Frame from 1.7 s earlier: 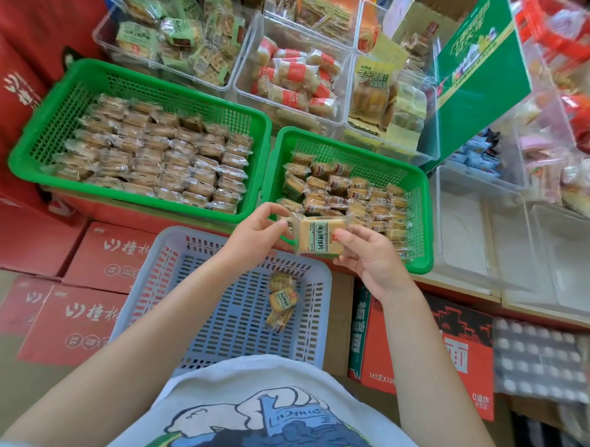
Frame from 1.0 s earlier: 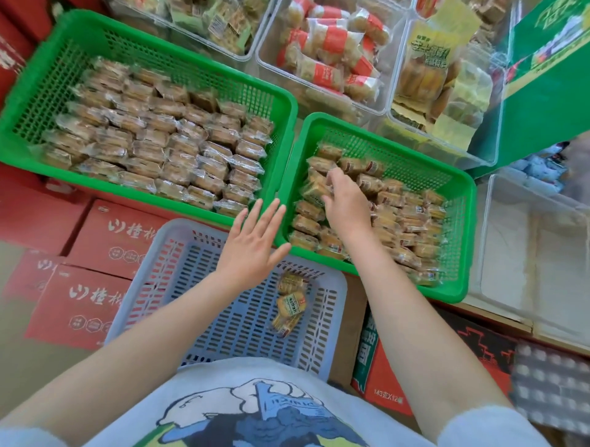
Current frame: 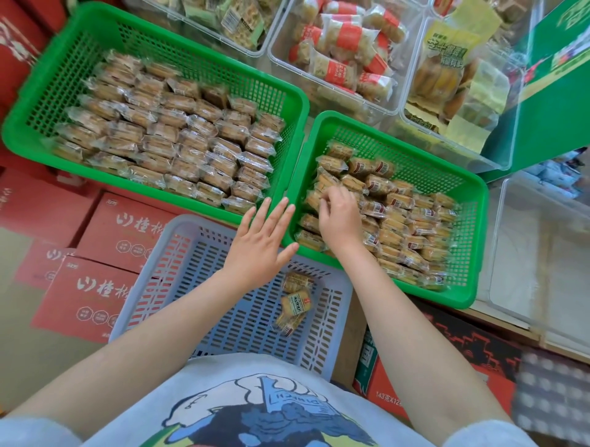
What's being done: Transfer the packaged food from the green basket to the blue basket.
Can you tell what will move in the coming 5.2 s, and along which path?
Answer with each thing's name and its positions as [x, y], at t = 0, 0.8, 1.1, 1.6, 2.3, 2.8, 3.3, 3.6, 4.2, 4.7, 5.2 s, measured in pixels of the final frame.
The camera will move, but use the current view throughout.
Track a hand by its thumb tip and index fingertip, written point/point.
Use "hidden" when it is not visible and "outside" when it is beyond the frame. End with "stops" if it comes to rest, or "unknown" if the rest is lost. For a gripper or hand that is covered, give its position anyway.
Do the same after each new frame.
yellow cracker packet with pale green label: [318, 198] [359, 262] [367, 289] [388, 287] [360, 266] [327, 207] [325, 195] [318, 204] stops
yellow cracker packet with barcode: hidden hidden hidden hidden hidden hidden [313, 208] [313, 208] [315, 211] [394, 209] [370, 275]
left hand: [296, 241]/[288, 202] [319, 244]/[320, 241] [321, 268]/[322, 259] [354, 310]/[346, 268] [306, 273]/[324, 249] [282, 263]/[294, 224] [275, 263]/[292, 225] [274, 263]/[292, 225] [275, 262]/[292, 225] [318, 240]/[324, 227] [331, 267]/[334, 262]
right hand: [326, 199]/[324, 202] [403, 253]/[394, 255] [416, 283]/[409, 286] [431, 288]/[438, 295] [368, 276]/[369, 266] [336, 221]/[335, 206] [327, 221]/[324, 210] [320, 229]/[330, 215] [330, 231]/[325, 225] [439, 227]/[434, 226] [407, 274]/[391, 288]

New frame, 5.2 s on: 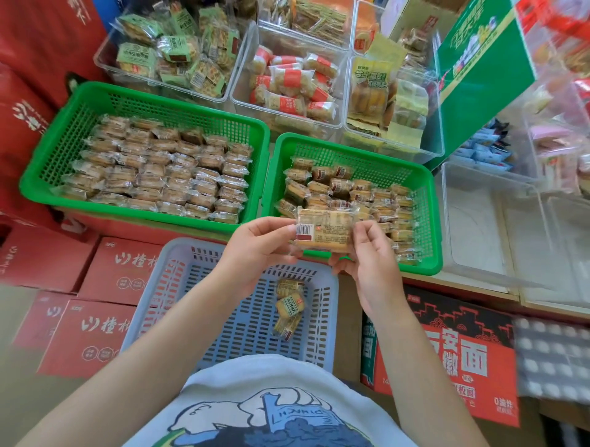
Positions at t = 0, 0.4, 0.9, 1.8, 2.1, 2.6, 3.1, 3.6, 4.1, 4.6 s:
yellow cracker packet with pale green label: [287, 208] [287, 208] [287, 208] [287, 208] [297, 199] stops
yellow cracker packet with barcode: [325, 229] [330, 235] [332, 236] [339, 217] [317, 215] [299, 212] [292, 211] stops
yellow cracker packet with pale green label: [289, 226] [289, 226] [289, 226] [289, 226] [289, 226] [289, 226] [289, 226] [297, 222] [278, 219] [305, 223]
left hand: [295, 230]/[299, 229] [294, 233]/[295, 238] [298, 237]/[297, 237] [280, 220]/[296, 182] [296, 208]/[293, 165] [295, 198]/[291, 173] [293, 231]/[287, 237] [285, 227]/[292, 221] [267, 210]/[270, 207] [284, 205]/[293, 210]
right hand: [355, 225]/[345, 238] [369, 229]/[361, 241] [366, 229]/[358, 236] [339, 217]/[345, 213] [321, 222]/[322, 201] [304, 229]/[299, 226] [324, 228]/[316, 217] [333, 228]/[320, 216] [332, 223]/[317, 217] [320, 220]/[313, 217]

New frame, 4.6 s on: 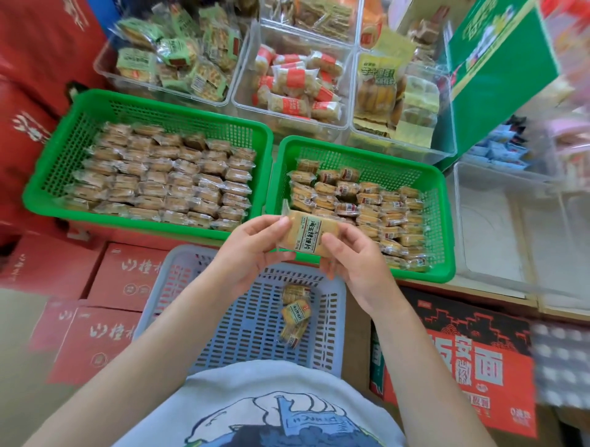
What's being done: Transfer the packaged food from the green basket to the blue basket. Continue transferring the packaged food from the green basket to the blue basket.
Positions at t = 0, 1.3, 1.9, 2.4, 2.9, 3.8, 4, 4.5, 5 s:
yellow cracker packet with pale green label: [309, 234] [314, 268] [299, 224] [297, 230] [301, 233] [294, 232] stops
left hand: [286, 219]/[296, 221] [294, 277]/[287, 288] [271, 242]/[270, 247] [293, 233]/[297, 226] [295, 237]/[299, 236] [270, 303]/[267, 311] [272, 315]/[270, 317] [192, 379]/[197, 359] [48, 309]/[61, 303]
right hand: [324, 234]/[317, 229] [327, 255]/[317, 263] [307, 234]/[310, 218] [300, 244]/[293, 235] [327, 245]/[327, 246] [319, 322]/[320, 330] [309, 340]/[309, 330] [274, 363]/[274, 354] [112, 312]/[123, 305]

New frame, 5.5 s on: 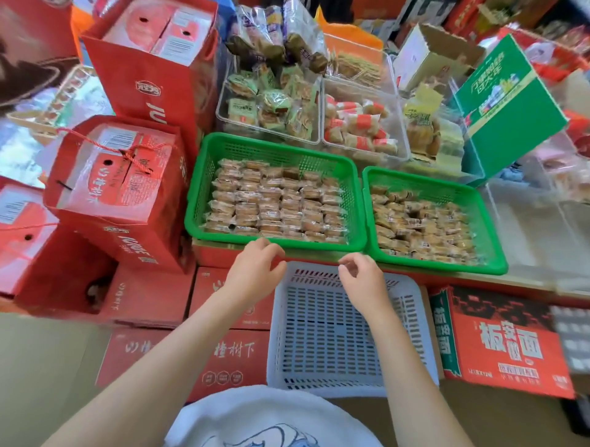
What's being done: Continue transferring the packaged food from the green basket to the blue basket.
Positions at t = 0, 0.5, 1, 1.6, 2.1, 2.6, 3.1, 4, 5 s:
brown cracker packet with orange label: [335, 241] [335, 241] [335, 241] [357, 226] [369, 241] [379, 242] [383, 235] [340, 229] [336, 233]
left hand: [283, 259]/[281, 254] [314, 249]/[303, 232] [329, 252]/[321, 232] [364, 227]/[354, 214] [367, 226]/[364, 223] [368, 221]/[379, 223] [369, 238]/[367, 216] [321, 250]/[318, 235] [322, 253]/[321, 232]
right hand: [342, 265]/[339, 264] [350, 237]/[354, 238] [353, 232]/[353, 232] [382, 224]/[380, 227] [391, 229]/[395, 229] [404, 234]/[409, 234] [409, 225]/[412, 227] [346, 224]/[342, 226] [348, 227]/[340, 221]

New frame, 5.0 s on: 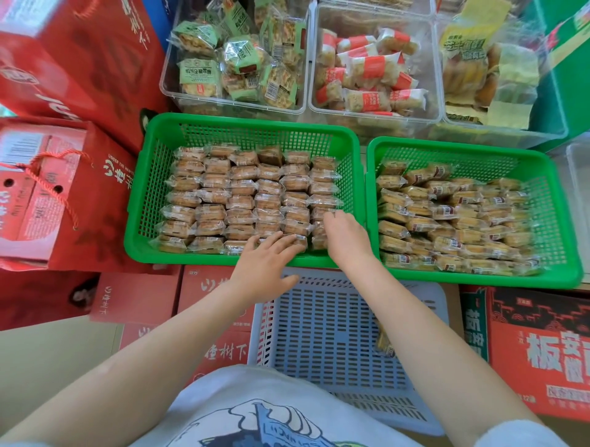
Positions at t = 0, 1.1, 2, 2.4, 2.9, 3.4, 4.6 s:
brown cracker packet in clear wrap: [319, 229] [319, 223] [337, 251] [320, 279] [320, 301] [339, 323] [326, 297]
left hand: [300, 271]/[304, 240] [315, 266]/[323, 234] [306, 221]/[329, 233] [292, 255]/[304, 250] [294, 271]/[294, 270] [300, 305]/[303, 316] [287, 303]/[293, 264]
right hand: [339, 232]/[330, 224] [328, 221]/[324, 205] [356, 251]/[361, 236] [357, 266]/[360, 271] [361, 303]/[360, 306] [383, 304]/[382, 307] [360, 308]/[373, 287]

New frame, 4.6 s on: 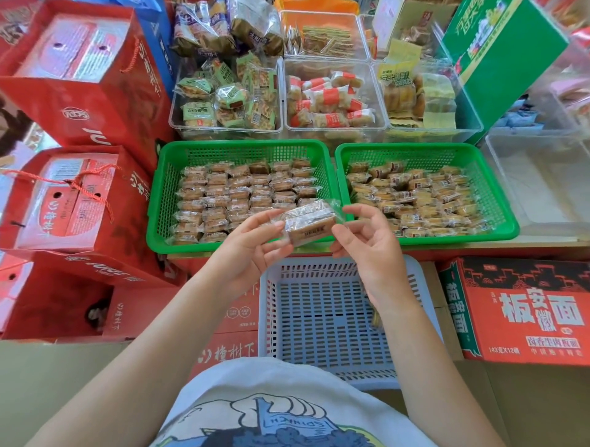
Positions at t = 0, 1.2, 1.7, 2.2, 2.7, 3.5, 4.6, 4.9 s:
brown cracker packet in clear wrap: [311, 222] [316, 196] [305, 217] [306, 218] hidden hidden hidden hidden
brown cracker packet with orange label: hidden [306, 197] [306, 197] [302, 198] [310, 196] [307, 238] [293, 231] [299, 226]
left hand: [284, 225]/[286, 210] [286, 209]/[283, 207] [294, 229]/[291, 219] [293, 229]/[290, 219] [282, 193]/[292, 194] [277, 224]/[280, 229] [255, 213]/[258, 216] [263, 211]/[271, 217]
right hand: [335, 226]/[341, 212] [320, 205]/[321, 189] [312, 218]/[311, 219] [310, 202]/[304, 195] [324, 198]/[324, 185] [338, 223]/[336, 217] [331, 210]/[327, 209] [336, 204]/[334, 204]

